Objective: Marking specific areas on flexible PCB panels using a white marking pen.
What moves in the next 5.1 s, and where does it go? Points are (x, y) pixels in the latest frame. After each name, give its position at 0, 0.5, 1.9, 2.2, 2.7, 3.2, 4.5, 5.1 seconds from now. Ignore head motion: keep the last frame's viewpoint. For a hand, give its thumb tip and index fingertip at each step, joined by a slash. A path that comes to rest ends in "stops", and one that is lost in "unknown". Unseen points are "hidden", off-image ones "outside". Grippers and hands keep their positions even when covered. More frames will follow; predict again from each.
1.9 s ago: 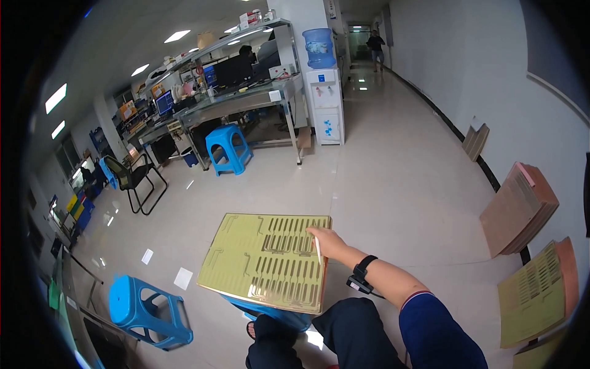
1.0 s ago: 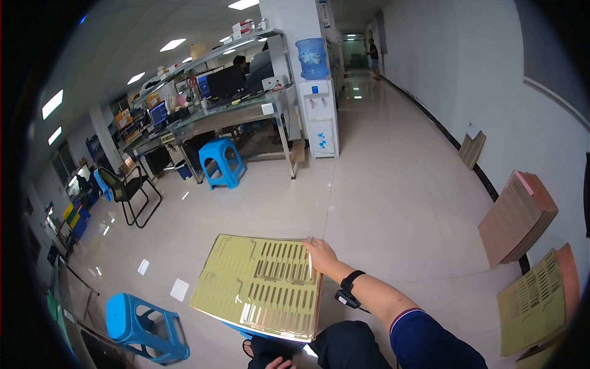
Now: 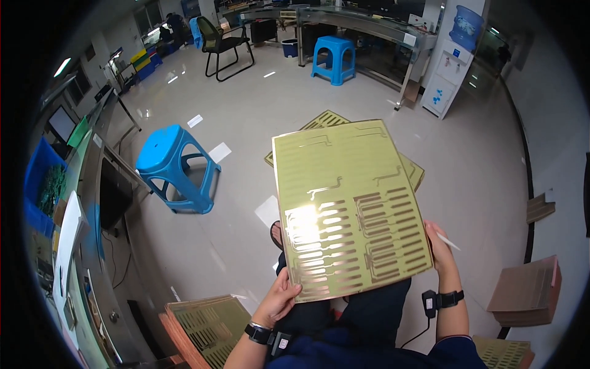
yellow-green PCB panel with copper traces: (348, 208) (363, 238) (348, 267) (347, 265) (348, 261) stops
white marking pen: (447, 241) (448, 300) (363, 331) (381, 301) (352, 287) (350, 288) (355, 285) (378, 290)
left hand: (300, 284)/(299, 263) (292, 303)/(302, 290) (324, 330)/(324, 329) (298, 298)/(303, 301) (326, 293)/(334, 277) (323, 292)/(333, 276) (323, 290)/(333, 277) (347, 295)/(359, 279)
right hand: (425, 225)/(417, 224) (438, 281)/(428, 273) (339, 333)/(339, 328) (359, 297)/(358, 293) (341, 281)/(339, 272) (341, 283)/(339, 274) (342, 279)/(342, 271) (369, 283)/(370, 274)

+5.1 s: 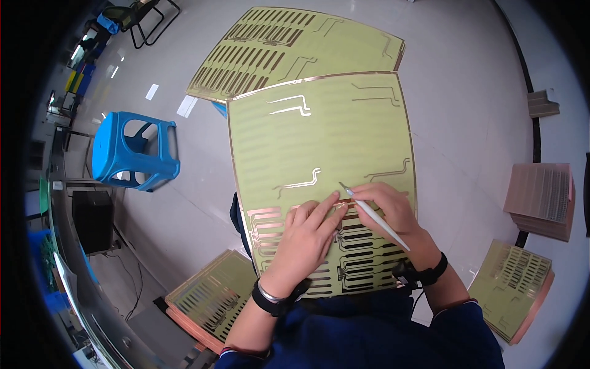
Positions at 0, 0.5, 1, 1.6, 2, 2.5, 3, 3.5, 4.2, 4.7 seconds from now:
white marking pen: (375, 217) (371, 215) (372, 216) (390, 221) (387, 219) (382, 205) (380, 201) (379, 201) (382, 196) (384, 169)
left hand: (334, 231)/(344, 206) (334, 226)/(343, 200) (334, 225)/(344, 199) (346, 225)/(361, 204) (346, 224)/(362, 201) (343, 213)/(355, 186) stops
right hand: (361, 207)/(358, 196) (356, 208)/(354, 197) (357, 207)/(356, 197) (374, 212)/(374, 202) (374, 207)/(375, 202) (367, 198)/(366, 185) (364, 195)/(362, 182) (364, 194)/(363, 182) (366, 188)/(364, 176) (368, 161)/(367, 149)

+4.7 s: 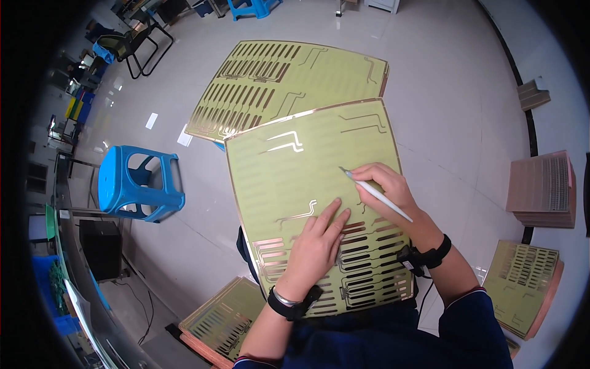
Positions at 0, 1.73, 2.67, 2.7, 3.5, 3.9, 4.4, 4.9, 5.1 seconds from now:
yellow-green PCB panel with copper traces: (322, 205) (322, 208) (322, 207) (322, 207) (322, 200) (323, 201) (322, 201) (332, 190) (331, 191)
white marking pen: (376, 194) (367, 183) (349, 176) (349, 174) (396, 179) (439, 191) (428, 201) (425, 204) (419, 208)
right hand: (360, 188)/(358, 177) (351, 177)/(349, 168) (332, 172)/(328, 163) (332, 172)/(329, 162) (375, 175)/(374, 168) (425, 178)/(421, 168) (420, 192)/(415, 182) (415, 192)/(410, 184) (413, 195)/(409, 186)

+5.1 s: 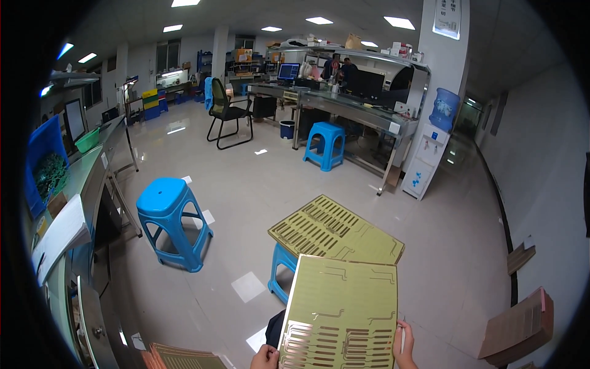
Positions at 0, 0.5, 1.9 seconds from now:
left hand: (277, 351)/(275, 352) (277, 349)/(279, 353) (276, 338)/(280, 345)

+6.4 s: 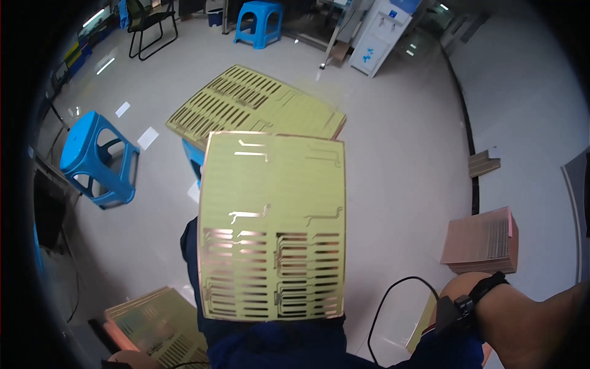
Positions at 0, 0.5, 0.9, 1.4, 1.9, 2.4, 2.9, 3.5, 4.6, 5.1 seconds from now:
yellow-green PCB panel with copper traces: (273, 226) (273, 226) (273, 226) (273, 226) (271, 223) (266, 225) (260, 222) (268, 232) (261, 226) (257, 213)
white marking pen: hidden hidden hidden (372, 269) (358, 276) (358, 279) (354, 285) (265, 247) (336, 249) (340, 248)

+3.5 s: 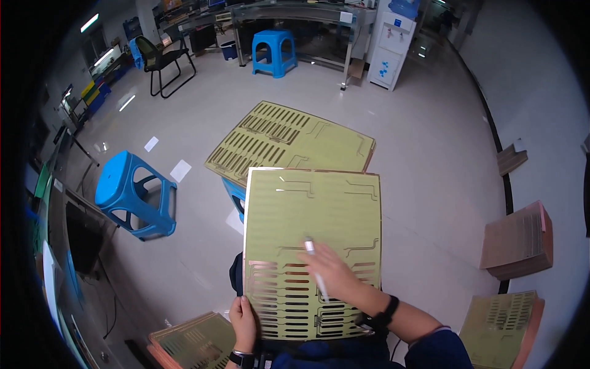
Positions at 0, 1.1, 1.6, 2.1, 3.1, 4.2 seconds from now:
yellow-green PCB panel with copper traces: (313, 256) (307, 251) (304, 239) (311, 225) (327, 218) (314, 221)
white marking pen: (316, 270) (379, 267) (383, 266) (402, 260) (420, 255) (403, 282)
left hand: (245, 296)/(248, 309) (238, 258)/(237, 250) (233, 257)/(238, 255) (229, 254)/(234, 247) (245, 276)/(256, 271) (243, 280)/(254, 277)
right hand: (313, 265)/(305, 250) (377, 253)/(377, 246) (377, 252)/(376, 243) (390, 242)/(384, 232) (409, 235)/(400, 228) (393, 264)/(386, 261)

